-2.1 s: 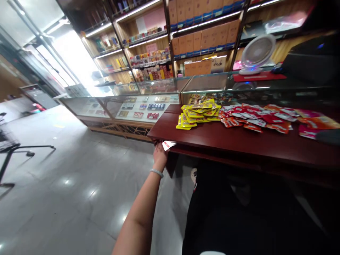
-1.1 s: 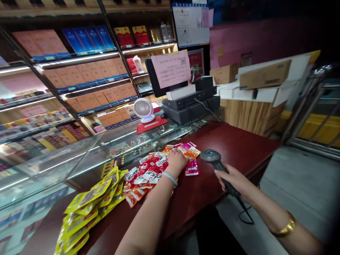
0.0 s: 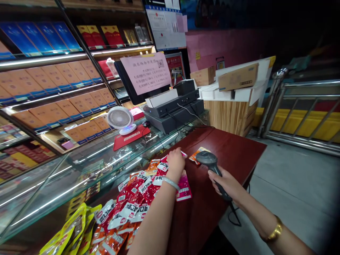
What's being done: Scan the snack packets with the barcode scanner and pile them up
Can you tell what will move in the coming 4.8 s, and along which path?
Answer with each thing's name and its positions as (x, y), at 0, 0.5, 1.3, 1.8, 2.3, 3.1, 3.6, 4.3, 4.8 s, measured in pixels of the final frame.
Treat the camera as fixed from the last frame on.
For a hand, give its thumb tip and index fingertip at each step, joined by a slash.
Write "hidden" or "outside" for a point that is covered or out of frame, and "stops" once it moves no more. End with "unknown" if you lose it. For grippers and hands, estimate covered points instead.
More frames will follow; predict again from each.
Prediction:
gray barcode scanner: (214, 168) (209, 171) (210, 176) (214, 177) (210, 177) (207, 173) (210, 170) (207, 174) (204, 176)
pink snack packet: (182, 154) (182, 153) (204, 152) stops
pink snack packet: (184, 188) (184, 188) (184, 188) (188, 171) (190, 168) (213, 166) stops
red and white snack packet: hidden hidden hidden hidden (165, 162) (177, 157) (190, 163) (185, 167) (185, 167)
pink snack packet: hidden hidden hidden hidden hidden (170, 163) (170, 163) (170, 163) (179, 157)
left hand: (185, 156)/(181, 151) (176, 152)/(176, 154) (177, 181)/(174, 171) (182, 161)/(181, 159) (192, 166)/(185, 153) (177, 164)/(170, 157) (190, 164)/(185, 154) (170, 162)/(163, 162) (173, 152)/(172, 156)
right hand: (208, 170)/(210, 173) (204, 176)/(206, 179) (206, 181)/(207, 182) (210, 184)/(209, 183) (207, 182)/(207, 182) (204, 178)/(206, 180) (205, 176)/(206, 176) (203, 179)/(203, 179) (199, 182)/(199, 180)

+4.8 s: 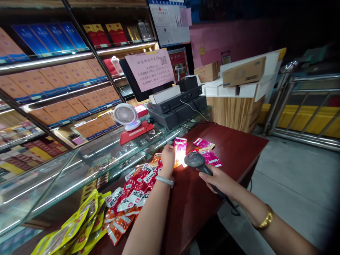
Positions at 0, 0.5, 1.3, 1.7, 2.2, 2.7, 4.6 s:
gray barcode scanner: (203, 168) (207, 168) (219, 171) (223, 167) (222, 167) (224, 164) (216, 163)
pink snack packet: (180, 150) (195, 151) (196, 156) (198, 144) (202, 144) stops
orange snack packet: hidden hidden hidden hidden hidden (176, 160) (194, 146)
left hand: (175, 147)/(174, 150) (176, 161)/(174, 155) (192, 156)/(188, 158) (189, 148)/(190, 150) (192, 151)/(188, 143) (201, 169)/(192, 157) (194, 154)/(186, 149)
right hand: (198, 173)/(199, 171) (203, 173)/(202, 171) (215, 175)/(217, 177) (218, 171)/(219, 174) (216, 168)/(218, 171) (219, 168)/(220, 171) (211, 168)/(212, 168)

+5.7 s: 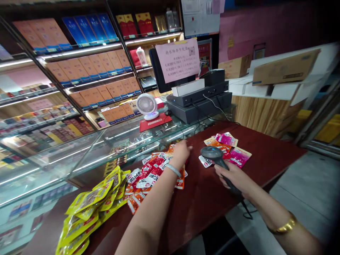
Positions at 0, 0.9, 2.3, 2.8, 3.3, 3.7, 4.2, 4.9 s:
gray barcode scanner: (219, 161) (209, 165) (207, 171) (205, 167) (213, 164) (211, 169) (206, 174) (218, 170)
orange snack packet: (172, 149) (188, 145) (206, 148) (206, 148) hidden hidden hidden hidden
red and white snack packet: hidden hidden (178, 159) (179, 154) (200, 145) (211, 148) (211, 148) hidden
red and white snack packet: hidden hidden hidden hidden hidden (176, 171) (180, 160) (197, 148)
left hand: (192, 148)/(188, 143) (185, 144)/(183, 144) (174, 165)/(171, 154) (178, 159)/(174, 153) (192, 151)/(192, 145) (169, 179)/(174, 163) (178, 166)/(175, 156) (198, 150)/(196, 139)
right hand: (214, 165)/(218, 169) (204, 168)/(205, 168) (204, 176)/(203, 174) (200, 170)/(203, 172) (207, 168)/(210, 169) (207, 175)/(206, 173) (202, 179)/(203, 180) (213, 174)/(213, 173)

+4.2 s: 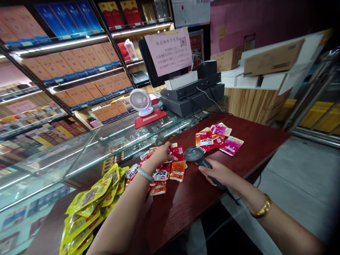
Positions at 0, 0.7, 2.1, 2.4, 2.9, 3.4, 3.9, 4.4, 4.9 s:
gray barcode scanner: (202, 162) (213, 158) (215, 157) (211, 159) (209, 162) (207, 162) (210, 161) (207, 159) (211, 155)
red and white snack packet: (177, 152) (192, 138) (192, 138) (192, 138) (192, 138) (192, 138) (192, 138) hidden hidden
red and white snack packet: hidden hidden (180, 162) (180, 162) (184, 162) (200, 160) (223, 157) stops
red and white snack packet: hidden hidden hidden hidden hidden hidden (177, 156) (182, 152) (194, 141)
left hand: (175, 158)/(172, 149) (194, 142)/(191, 131) (187, 148)/(183, 142) (181, 164)/(171, 154) (178, 158)/(176, 154) unknown
right hand: (198, 167)/(200, 168) (209, 161)/(209, 161) (210, 161)/(211, 162) (207, 164)/(207, 163) (206, 167)/(205, 166) (203, 167)/(203, 168) (207, 166)/(205, 165) (204, 165)/(204, 165) (207, 160)/(208, 161)

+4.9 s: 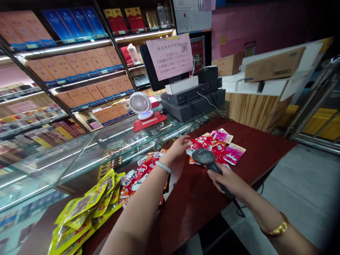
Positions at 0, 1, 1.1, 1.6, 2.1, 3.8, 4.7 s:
gray barcode scanner: (211, 164) (208, 162) (209, 163) (211, 166) (207, 170) (210, 169) (178, 179)
orange snack packet: hidden (186, 151) (186, 153) (197, 175) stops
red and white snack packet: hidden hidden hidden (165, 159) (166, 154) (191, 144) (191, 144)
left hand: (190, 144)/(188, 139) (185, 155)/(183, 149) (187, 155)/(184, 148) (166, 154)/(168, 149) (163, 152)/(162, 152) (188, 151)/(181, 144) unknown
right hand: (207, 171)/(208, 170) (205, 167)/(205, 168) (206, 168)/(206, 168) (206, 171)/(207, 173) (203, 176)/(203, 176) (207, 174)/(205, 171) (172, 185)/(175, 184)

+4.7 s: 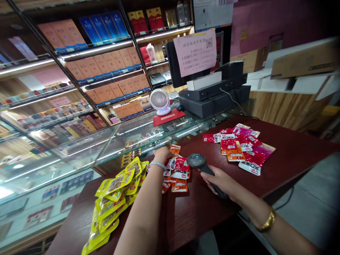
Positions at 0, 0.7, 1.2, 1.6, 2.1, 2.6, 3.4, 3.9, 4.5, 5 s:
gray barcode scanner: (204, 168) (214, 165) (218, 167) (217, 171) (222, 170) (219, 172) (222, 169) (216, 172) (218, 171) (219, 168)
orange snack packet: hidden (189, 143) (218, 150) (218, 150) hidden hidden hidden hidden hidden hidden
red and white snack packet: hidden hidden (180, 158) (184, 157) (210, 148) (217, 150) hidden hidden hidden hidden
red and white snack packet: hidden hidden hidden hidden (187, 167) (187, 167) (207, 148) (214, 150) stops
red and white snack packet: hidden hidden hidden hidden hidden hidden hidden (184, 163) (188, 162) (192, 155)
right hand: (200, 173)/(200, 174) (210, 169)/(208, 169) (215, 172)/(212, 171) (214, 177)/(211, 175) (219, 175)/(215, 172) (216, 176)/(212, 174) (218, 174)/(216, 174) (212, 176)/(210, 175) (215, 176)/(212, 174) (216, 173)/(212, 171)

